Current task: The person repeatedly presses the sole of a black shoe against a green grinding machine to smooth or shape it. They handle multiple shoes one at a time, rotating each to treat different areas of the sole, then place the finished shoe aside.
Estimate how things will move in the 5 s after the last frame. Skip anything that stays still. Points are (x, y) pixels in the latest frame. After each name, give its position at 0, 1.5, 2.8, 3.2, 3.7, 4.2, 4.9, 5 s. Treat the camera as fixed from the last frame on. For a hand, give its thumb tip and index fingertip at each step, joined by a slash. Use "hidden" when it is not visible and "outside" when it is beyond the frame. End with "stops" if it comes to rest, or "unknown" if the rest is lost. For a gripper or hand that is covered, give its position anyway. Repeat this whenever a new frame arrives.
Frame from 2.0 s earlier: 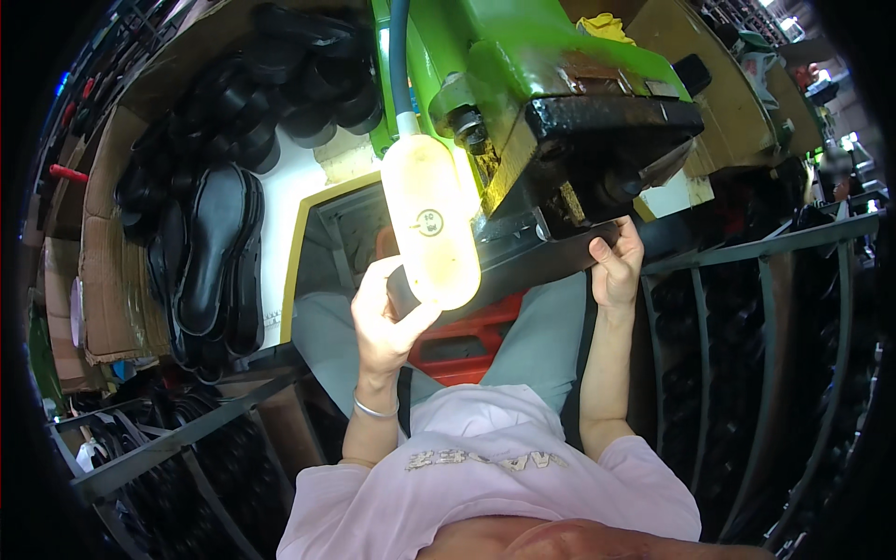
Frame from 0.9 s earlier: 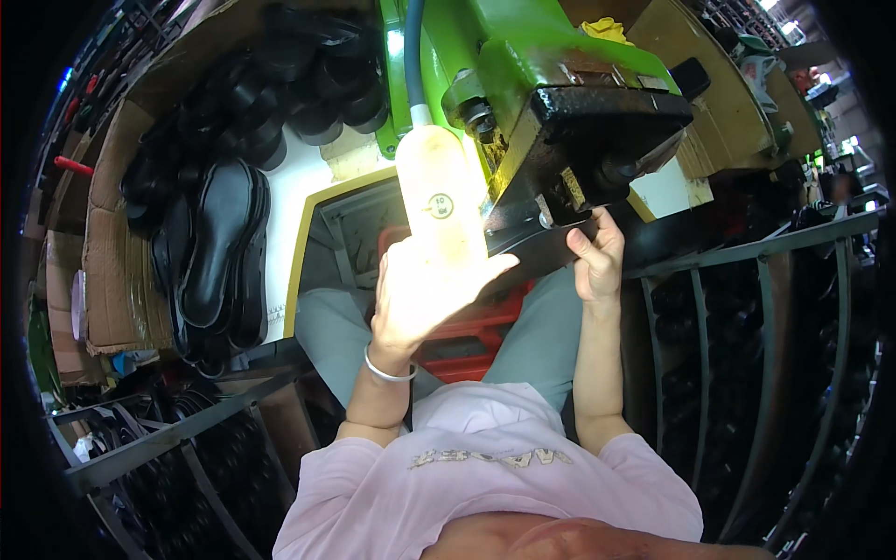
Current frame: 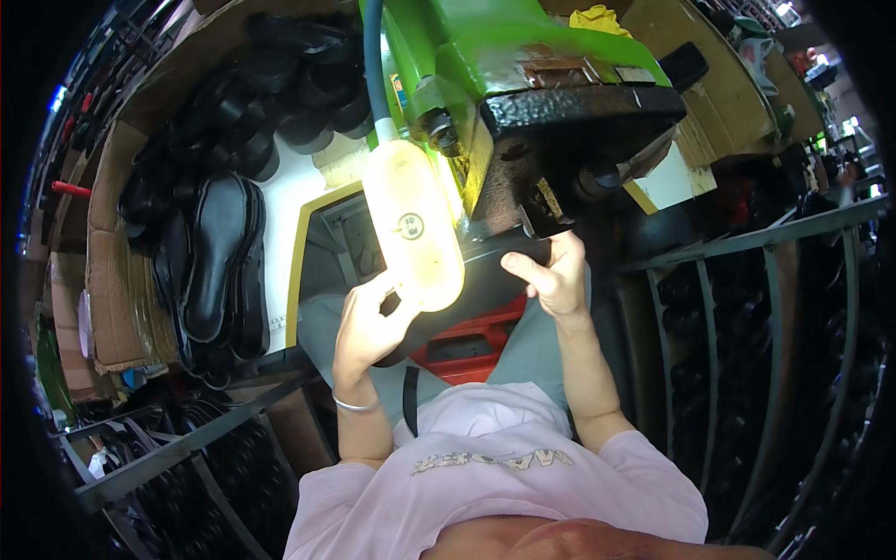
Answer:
black shoe sole: (466, 287) (521, 291) (532, 284) (570, 253) (530, 256) (573, 245) (539, 249) (532, 255)
left hand: (420, 296)/(415, 284) (492, 290)/(477, 273) (466, 283)/(456, 278) (498, 274)/(488, 259) (454, 288)/(442, 251) (502, 263)/(489, 252) (475, 270)/(459, 250) (454, 272)/(445, 250)
right hand: (504, 259)/(518, 240) (578, 325)/(575, 295) (594, 303)/(603, 275) (657, 229)/(658, 200) (625, 223)/(630, 172) (665, 204)/(668, 169) (634, 205)/(639, 157) (624, 211)/(628, 161)

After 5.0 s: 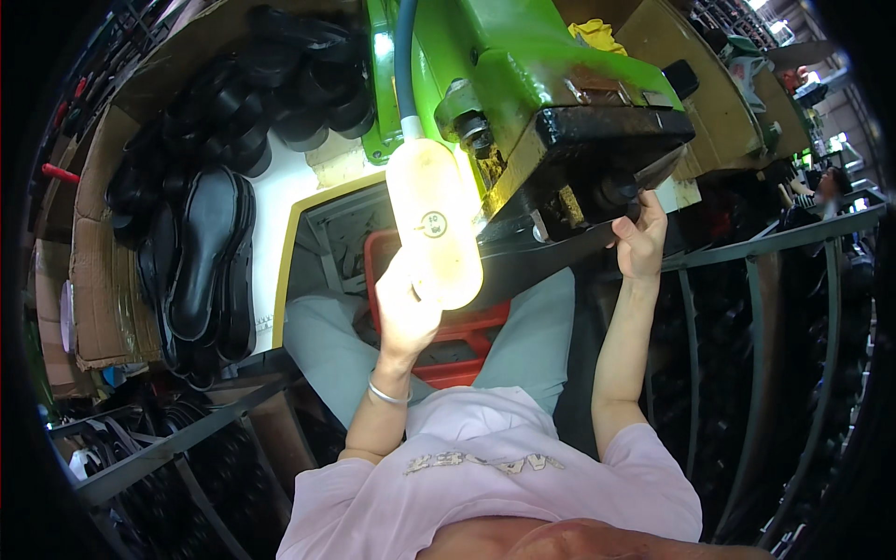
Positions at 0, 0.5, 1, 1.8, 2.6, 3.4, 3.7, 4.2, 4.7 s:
black shoe sole: (525, 260) (479, 282) (500, 271) (453, 278) (507, 285) (442, 296) (440, 299) (448, 295) (449, 321)
left hand: (447, 276)/(440, 254) (383, 303)/(375, 284) (450, 276)/(427, 257) (402, 299)/(376, 283) (462, 293)/(458, 286) (457, 293)/(428, 261) (435, 308)/(409, 283) (484, 287)/(457, 260) (440, 305)/(420, 280)
right hand: (615, 220)/(619, 173) (553, 249)/(564, 185) (573, 239)/(577, 189) (502, 283)/(532, 229) (542, 299)/(563, 236) (498, 281)/(518, 236) (463, 295)/(494, 240) (510, 281)/(540, 248) (458, 291)/(498, 253)

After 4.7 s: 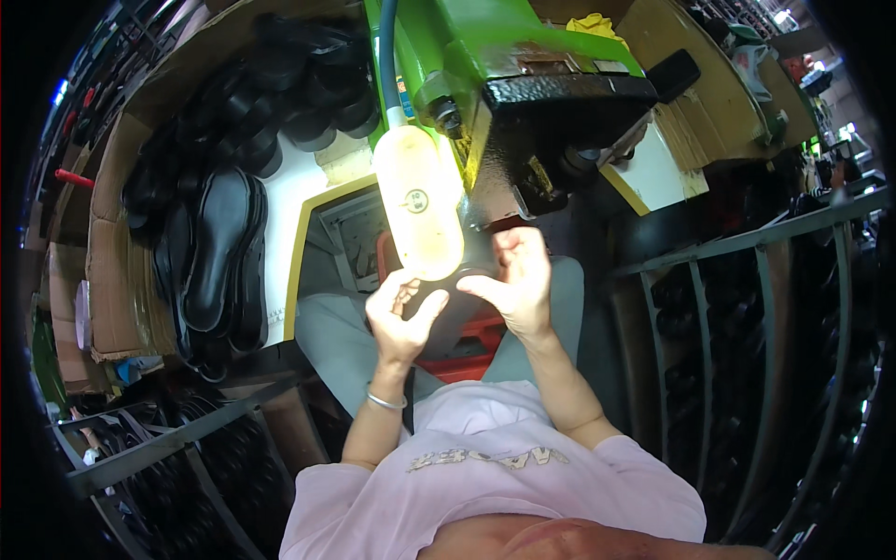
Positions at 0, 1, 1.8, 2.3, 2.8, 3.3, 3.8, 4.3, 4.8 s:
black shoe sole: (451, 308) (445, 304) (464, 312) (641, 144) (621, 108) (616, 111) (616, 111) hidden hidden
black shoe sole: (217, 248) (217, 248) (217, 248) (217, 248) (217, 248) (217, 248) (211, 254) (176, 335) (465, 307)
left hand: (444, 295)/(425, 271) (441, 291)/(428, 267) (415, 269)/(421, 270) (500, 375)/(500, 379) (344, 309)/(339, 300) (245, 317)/(223, 299) (217, 325)/(219, 306) (177, 355)/(175, 351) (397, 302)/(413, 282)
right hand: (462, 280)/(499, 243) (480, 280)/(502, 244) (493, 323)/(499, 267) (638, 188)/(662, 168) (630, 157)/(623, 144) (592, 223)/(595, 200) (571, 292)/(568, 272) (501, 308)/(493, 290) (516, 332)/(516, 300)

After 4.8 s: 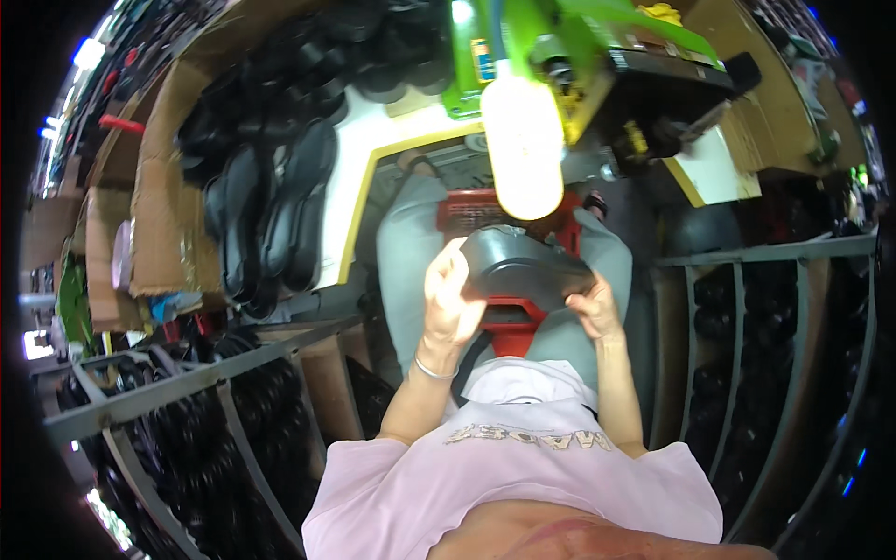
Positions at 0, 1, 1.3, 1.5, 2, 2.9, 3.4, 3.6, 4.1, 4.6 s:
black shoe sole: (525, 269) (593, 237) (598, 235) (609, 226) (553, 234) (586, 224) (585, 223) (560, 227) (557, 226) (506, 249)
left hand: (464, 253)/(481, 236) (547, 252)/(529, 216) (552, 263)/(532, 221) (557, 246)/(541, 215) (481, 257)/(464, 229) (538, 239)/(524, 217) (545, 238)/(527, 198) (485, 239)/(468, 217) (480, 238)/(470, 217) (428, 257)/(416, 234)
right hand: (567, 303)/(570, 271) (655, 239)/(661, 218) (665, 232)/(670, 216) (681, 214)/(685, 199) (628, 211)/(636, 192) (673, 185)/(668, 166) (675, 185)/(675, 163) (639, 209)/(645, 189) (638, 212)/(640, 200) (581, 229)/(594, 209)

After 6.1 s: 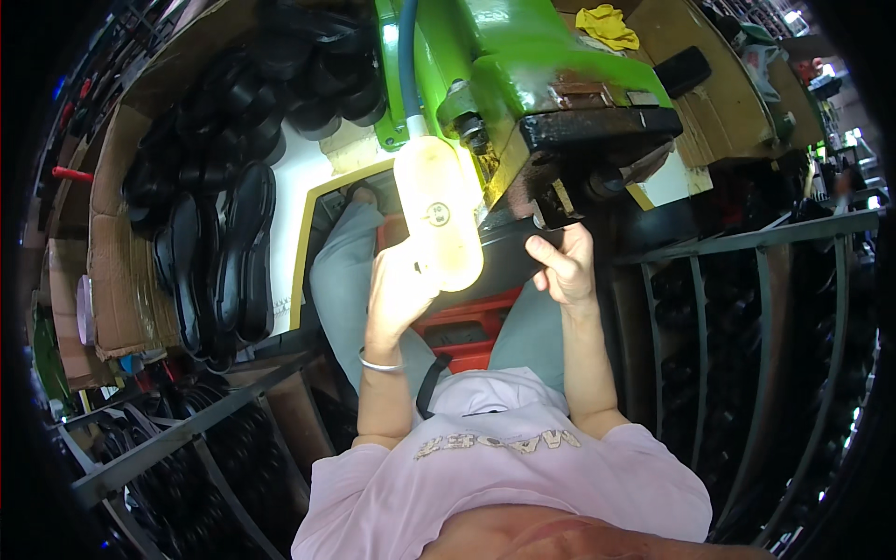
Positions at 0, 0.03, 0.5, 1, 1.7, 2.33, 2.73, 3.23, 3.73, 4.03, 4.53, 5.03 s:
black shoe sole: (479, 266) (476, 266) (467, 266) (485, 274) (513, 281) (517, 249) (544, 243) (520, 246) (567, 232) (525, 246) (504, 249) (554, 238)
left hand: (444, 262)/(441, 249) (440, 261)/(435, 248) (436, 281)/(431, 264) (484, 259)/(469, 263) (488, 274)/(477, 264) (453, 268)/(434, 245) (494, 265)/(473, 244) (446, 266)/(439, 240) (519, 240)/(486, 234) (469, 265)/(451, 236) (449, 281)/(424, 267) (507, 246)/(471, 211)
right hand: (527, 239)/(536, 223) (523, 242)/(533, 225) (484, 257)/(499, 238) (518, 249)/(525, 233) (538, 325)/(533, 295) (597, 210)/(602, 180) (620, 214)/(627, 176) (596, 216)/(608, 171) (643, 185)/(648, 153) (599, 201)/(610, 161) (555, 240)/(576, 188) (613, 206)/(630, 165)

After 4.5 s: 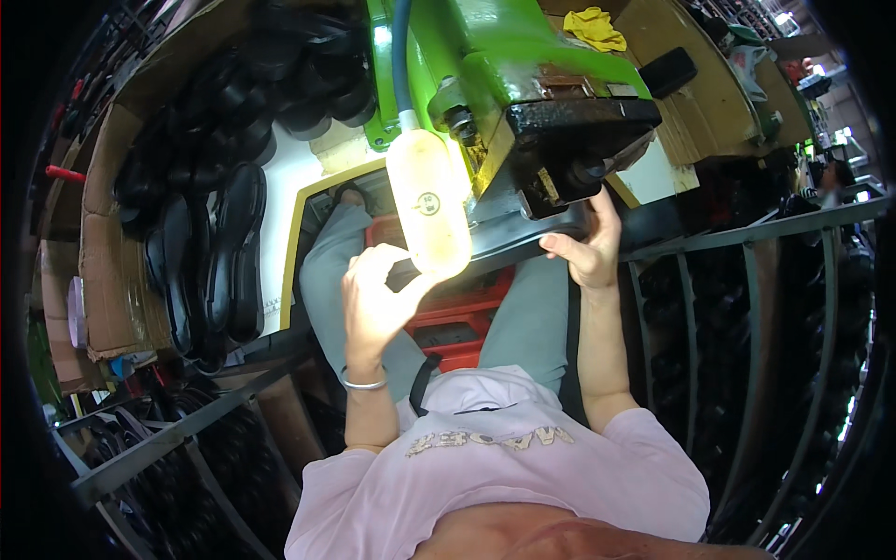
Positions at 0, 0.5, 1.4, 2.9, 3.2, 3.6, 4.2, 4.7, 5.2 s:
black shoe sole: (493, 245) (542, 235) (496, 246) (437, 265) (444, 278) (455, 274) (465, 278) (650, 233) (606, 93)
left hand: (439, 277)/(415, 263) (496, 243)/(461, 208) (464, 250)/(426, 236) (447, 278)/(421, 251) (437, 248)/(441, 238) (450, 264)/(432, 248) (462, 284)/(445, 268) (365, 335)/(341, 311) (250, 329)/(228, 297)
right hand: (543, 236)/(564, 186) (601, 203)/(617, 163) (556, 229)/(569, 186) (458, 274)/(478, 228) (461, 289)/(478, 240) (493, 278)/(503, 235) (470, 278)/(510, 223) (660, 246)/(680, 219) (638, 136)/(627, 109)

